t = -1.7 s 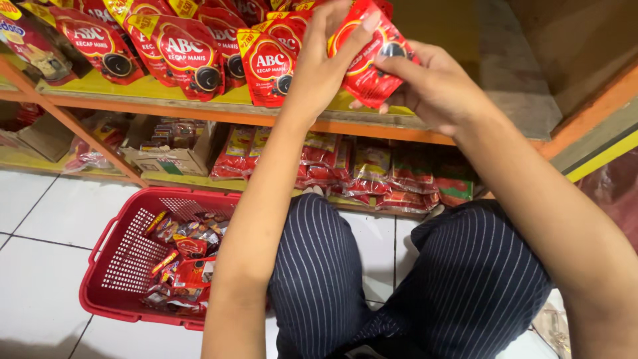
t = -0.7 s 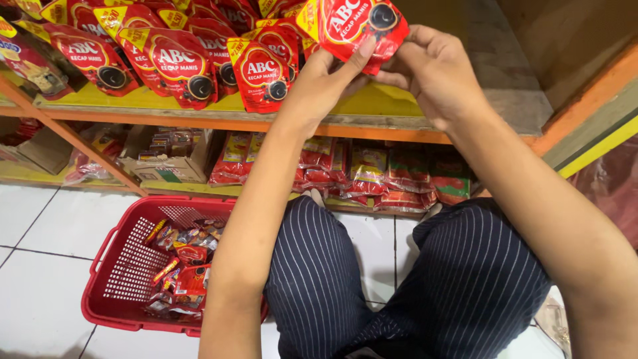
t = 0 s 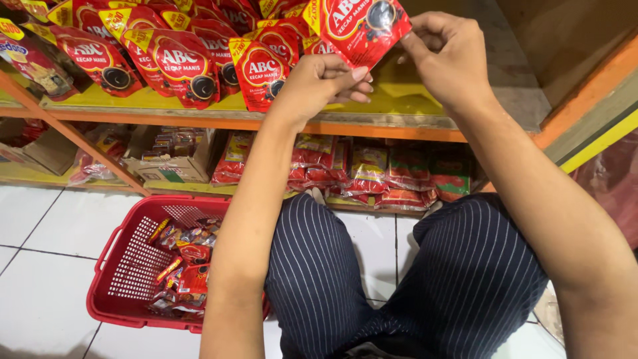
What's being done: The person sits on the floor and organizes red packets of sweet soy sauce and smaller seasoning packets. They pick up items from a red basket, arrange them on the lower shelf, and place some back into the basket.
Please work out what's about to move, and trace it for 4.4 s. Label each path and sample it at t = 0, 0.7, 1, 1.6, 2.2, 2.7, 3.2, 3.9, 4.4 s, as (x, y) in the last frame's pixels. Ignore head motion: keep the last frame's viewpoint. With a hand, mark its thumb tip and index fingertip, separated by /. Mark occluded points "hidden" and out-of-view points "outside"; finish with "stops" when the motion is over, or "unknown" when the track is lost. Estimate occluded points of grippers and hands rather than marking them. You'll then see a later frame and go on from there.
red ABC soy sauce pouch: (361, 25) (369, 43) (362, 47) (336, 66) hidden hidden hidden hidden hidden
bunch of red soy sauce pouches: hidden hidden hidden hidden hidden (172, 286) (177, 279) (177, 266) (182, 261)
left hand: (364, 70)/(366, 77) (347, 41)/(355, 45) (336, 41)/(336, 32) (322, 35)/(308, 16) (232, 171)/(229, 154) (187, 270)/(168, 273) (228, 271)/(219, 275) (240, 276)/(228, 258) (230, 269)/(232, 251)
right hand: (400, 33)/(397, 33) (381, 59)/(376, 51) (388, 43)/(384, 48) (352, 61)/(349, 61) (259, 149)/(266, 146) (229, 258)/(187, 222) (193, 266)/(144, 223) (201, 263)/(160, 236) (200, 265)/(179, 244)

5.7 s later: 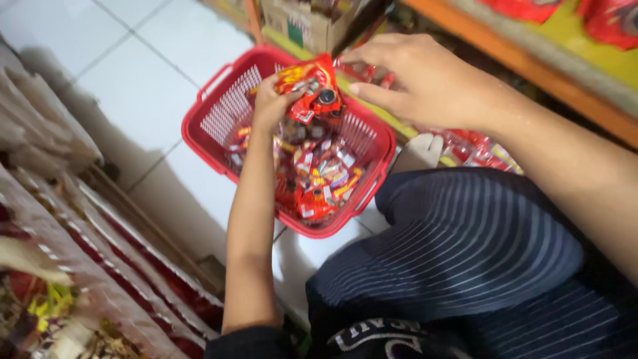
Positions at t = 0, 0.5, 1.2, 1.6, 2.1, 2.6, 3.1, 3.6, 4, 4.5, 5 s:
bunch of red soy sauce pouches: (311, 88) outside outside outside outside outside outside outside outside outside outside
left hand: (302, 93)/(302, 73) outside outside outside outside outside outside outside outside outside outside
right hand: (353, 95)/(346, 58) outside outside outside (580, 20)/outside (589, 6)/outside (586, 4)/outside outside outside outside outside

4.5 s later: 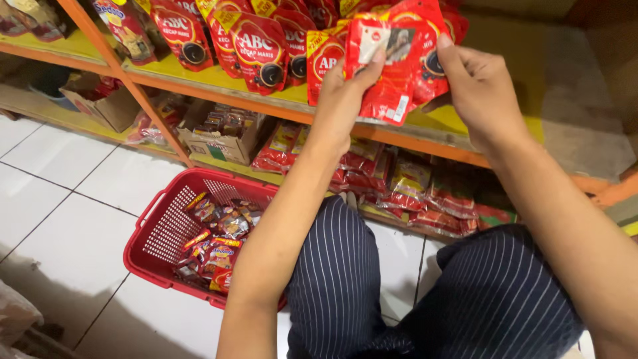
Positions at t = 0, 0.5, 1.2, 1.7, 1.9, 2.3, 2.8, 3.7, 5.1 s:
bunch of red soy sauce pouches: (394, 65) (372, 66) (331, 42) (346, 48) (346, 50) (344, 48) (347, 51) (365, 51) (378, 58)
red ABC soy sauce pouch: (424, 50) (428, 48) (452, 37) (406, 78) (397, 83) (401, 76) (410, 65) (424, 61) hidden
left hand: (379, 56)/(385, 49) (368, 55)/(376, 51) (312, 41)/(325, 32) (322, 39)/(330, 26) (325, 39)/(332, 25) (323, 40)/(330, 30) (324, 42)/(331, 31) (343, 41)/(348, 29) (373, 28)/(375, 44)
right hand: (443, 40)/(417, 66) (456, 33)/(428, 56) (450, 48)/(449, 34) (417, 65)/(427, 66) (410, 73)/(412, 64) (379, 103)/(412, 75) (388, 92)/(427, 63) (425, 76)/(453, 43) (435, 56)/(429, 54)

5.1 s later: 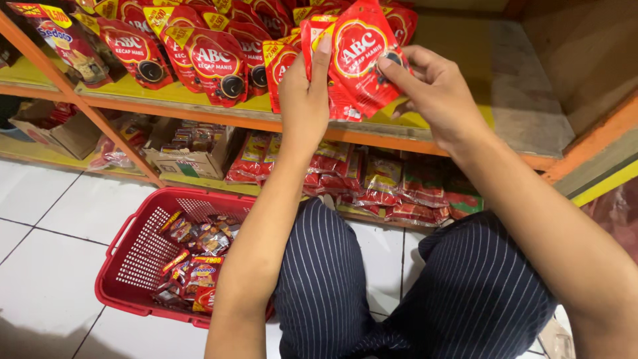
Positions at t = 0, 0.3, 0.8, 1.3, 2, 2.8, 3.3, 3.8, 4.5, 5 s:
bunch of red soy sauce pouches: (334, 70) (331, 62) (279, 56) (292, 59) (306, 62) (351, 47) (345, 52) (344, 53) (345, 50) (354, 66)
red ABC soy sauce pouch: (365, 58) (375, 74) (362, 85) (359, 74) (364, 79) hidden hidden hidden hidden hidden
left hand: (325, 42)/(330, 57) (320, 41)/(325, 58) (247, 42)/(269, 48) (261, 44)/(284, 39) (276, 44)/(301, 49) (318, 35)/(343, 22) (319, 39)/(340, 32) (320, 37)/(343, 37) (319, 40)/(342, 32) (328, 35)/(340, 33)
right hand: (387, 65)/(382, 63) (393, 60)/(394, 63) (376, 75)/(382, 83) (349, 94)/(380, 67) (354, 93)/(376, 73) (388, 80)/(389, 52) (383, 92)/(384, 32) (386, 89)/(383, 51) (380, 89)/(381, 84) (379, 99)/(374, 66)

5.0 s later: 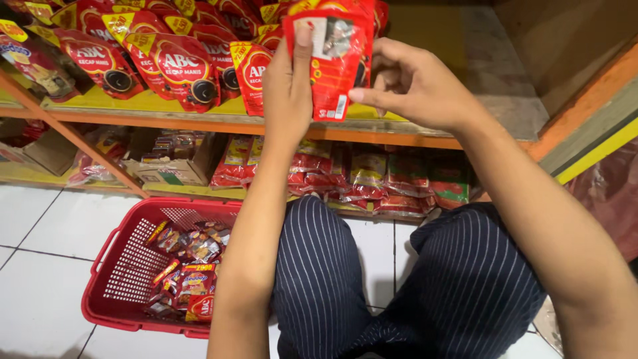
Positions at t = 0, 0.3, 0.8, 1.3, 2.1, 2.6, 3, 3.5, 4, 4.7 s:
red ABC soy sauce pouch: (345, 46) (345, 49) (331, 82) (338, 88) (338, 88) hidden hidden hidden hidden hidden
red ABC soy sauce pouch: hidden (274, 54) (269, 59) (302, 69) (379, 47) (350, 70) (318, 94) (325, 75) (335, 83) (331, 90)
left hand: (298, 35)/(312, 32) (248, 31)/(261, 30) (235, 41)/(258, 31) (274, 44)/(297, 58) (352, 44)/(358, 32) (336, 64)/(338, 50) (302, 90)/(283, 69) (320, 99)/(299, 65) (317, 73)/(293, 23) (280, 116)/(249, 81)
right hand: (355, 98)/(348, 64) (368, 66)/(366, 73) (333, 104)/(343, 87) (365, 61)/(364, 55) (398, 50)/(378, 54) (371, 74)/(368, 69) (329, 89)/(332, 89) (329, 104)/(349, 82) (333, 109)/(359, 86) (337, 108)/(356, 93)

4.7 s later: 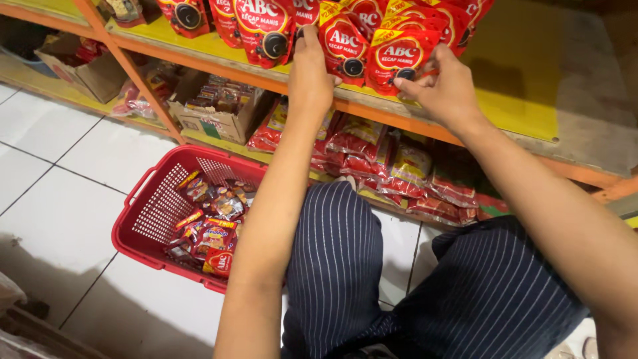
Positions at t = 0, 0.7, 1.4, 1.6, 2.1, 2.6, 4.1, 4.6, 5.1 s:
red ABC soy sauce pouch: (219, 263) (219, 263) (219, 263) (219, 263) (234, 239) (253, 209) (263, 211) (264, 205) (266, 205)
red ABC soy sauce pouch: hidden hidden hidden hidden (242, 261) hidden hidden (257, 262) (276, 257)
left hand: (335, 80)/(314, 35) (283, 164)/(264, 141) (278, 221)/(265, 204) (272, 223)/(262, 206) (218, 265)/(209, 250) (250, 210)/(255, 201) (237, 280)/(237, 260) (258, 258)/(256, 252) (269, 263)/(264, 250)
right hand: (400, 83)/(425, 70) (300, 137)/(308, 130) (277, 205)/(257, 178) (279, 206)/(261, 179) (268, 214)/(251, 198) (258, 214)/(255, 201) (272, 212)/(271, 201) (274, 208)/(273, 195) (275, 206)/(274, 197)

